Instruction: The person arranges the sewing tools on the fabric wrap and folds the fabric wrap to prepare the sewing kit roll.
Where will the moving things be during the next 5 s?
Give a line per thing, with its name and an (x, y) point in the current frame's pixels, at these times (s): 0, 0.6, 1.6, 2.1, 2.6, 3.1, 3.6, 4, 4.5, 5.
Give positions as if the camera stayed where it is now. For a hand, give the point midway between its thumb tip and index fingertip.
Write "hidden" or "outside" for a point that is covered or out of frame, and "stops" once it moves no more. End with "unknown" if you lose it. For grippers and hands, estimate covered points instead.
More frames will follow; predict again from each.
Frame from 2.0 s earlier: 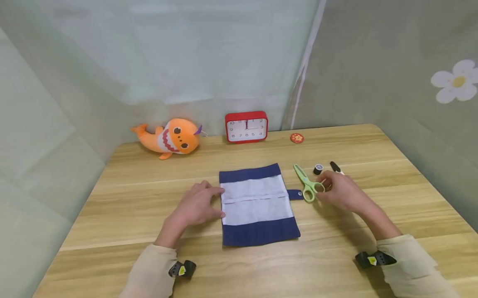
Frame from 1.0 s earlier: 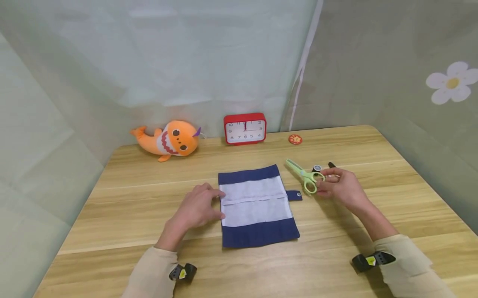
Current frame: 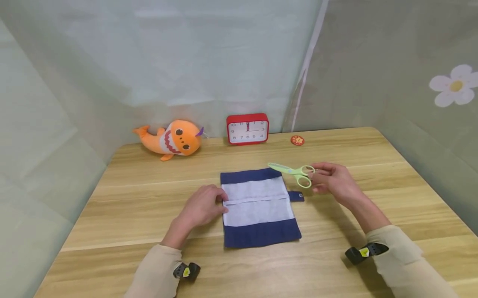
light green scissors: (293, 171) (281, 175) (267, 177) (260, 181) (256, 182) (251, 183) (244, 183) (241, 184) (237, 186) (235, 189)
right hand: (301, 171) (287, 169) (273, 169) (263, 169) (256, 169) (249, 167) (237, 165) (232, 167) (223, 169) (220, 173)

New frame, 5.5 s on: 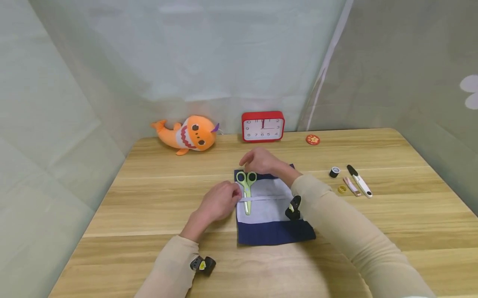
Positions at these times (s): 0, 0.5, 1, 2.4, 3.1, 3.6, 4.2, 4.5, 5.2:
black thread spool: (335, 172) (335, 172) (335, 172) (335, 172) (335, 172) (335, 172) (334, 173) (331, 172) (281, 174)
left hand: (232, 198) (232, 197) (232, 199) (232, 201) (232, 201) (238, 196) (247, 199) stops
right hand: (235, 168) (243, 174) (244, 178) (242, 182) (244, 177) (309, 159) (325, 170) (324, 169) (275, 171)

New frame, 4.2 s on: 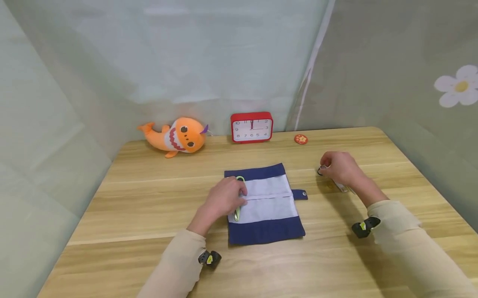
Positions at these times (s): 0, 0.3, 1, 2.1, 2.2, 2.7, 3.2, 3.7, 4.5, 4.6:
black thread spool: (321, 171) (319, 169) (270, 173) (252, 189) stops
right hand: (313, 168) (312, 168) (264, 171) (247, 187) (247, 188) (245, 187) (243, 189) (243, 188) (243, 197) (243, 196)

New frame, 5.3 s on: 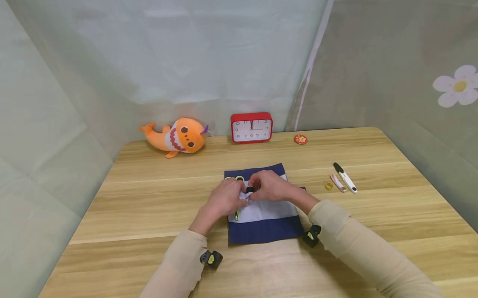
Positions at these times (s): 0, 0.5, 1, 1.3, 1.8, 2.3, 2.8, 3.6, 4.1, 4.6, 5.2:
white thread snips with black cap: (345, 177) (345, 177) (345, 177) (345, 177) (345, 177) (345, 177) (346, 176) (344, 170) (327, 167) (314, 170) (296, 171)
left hand: (238, 199) (238, 199) (238, 200) (239, 200) (241, 199) (251, 197) stops
right hand: (242, 194) (243, 197) (243, 199) (243, 199) (271, 170) (344, 174) (344, 186) (346, 175) (333, 169) (321, 167) (301, 165)

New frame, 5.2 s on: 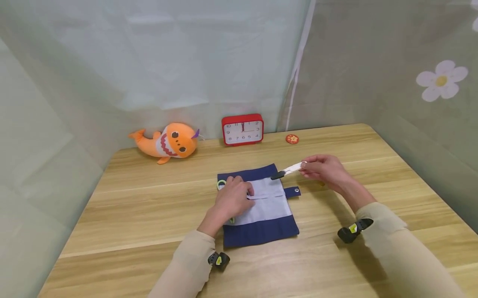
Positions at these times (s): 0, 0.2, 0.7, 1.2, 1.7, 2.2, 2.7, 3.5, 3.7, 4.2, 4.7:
white thread snips with black cap: (288, 171) (281, 172) (269, 178) (265, 180) (264, 179) (260, 181) (256, 186) (255, 193) (254, 194) (254, 198) (255, 200)
right hand: (293, 165) (286, 164) (270, 165) (266, 167) (262, 167) (255, 167) (247, 170) (244, 178) (244, 179) (243, 183) (244, 185)

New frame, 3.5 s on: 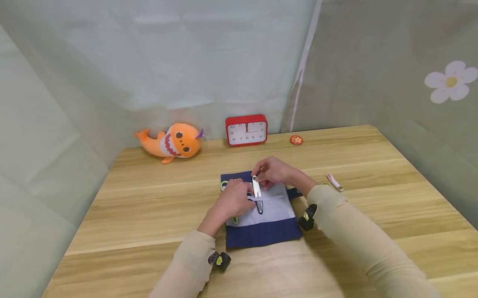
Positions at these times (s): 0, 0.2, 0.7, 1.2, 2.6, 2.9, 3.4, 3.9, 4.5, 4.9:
white thread snips with black cap: (258, 195) (257, 196) (258, 199) (258, 202) stops
small pink and white needle case: (335, 183) (335, 183) (335, 183) (335, 183) (336, 183) (335, 182) (334, 180) (308, 166) (274, 178) (270, 186)
left hand: (246, 202) (246, 202) (246, 201) (246, 201) (248, 193) (255, 198) stops
right hand: (247, 179) (247, 180) (247, 183) (247, 186) (332, 180) (331, 186) (330, 185) (308, 167) (270, 170) (265, 178)

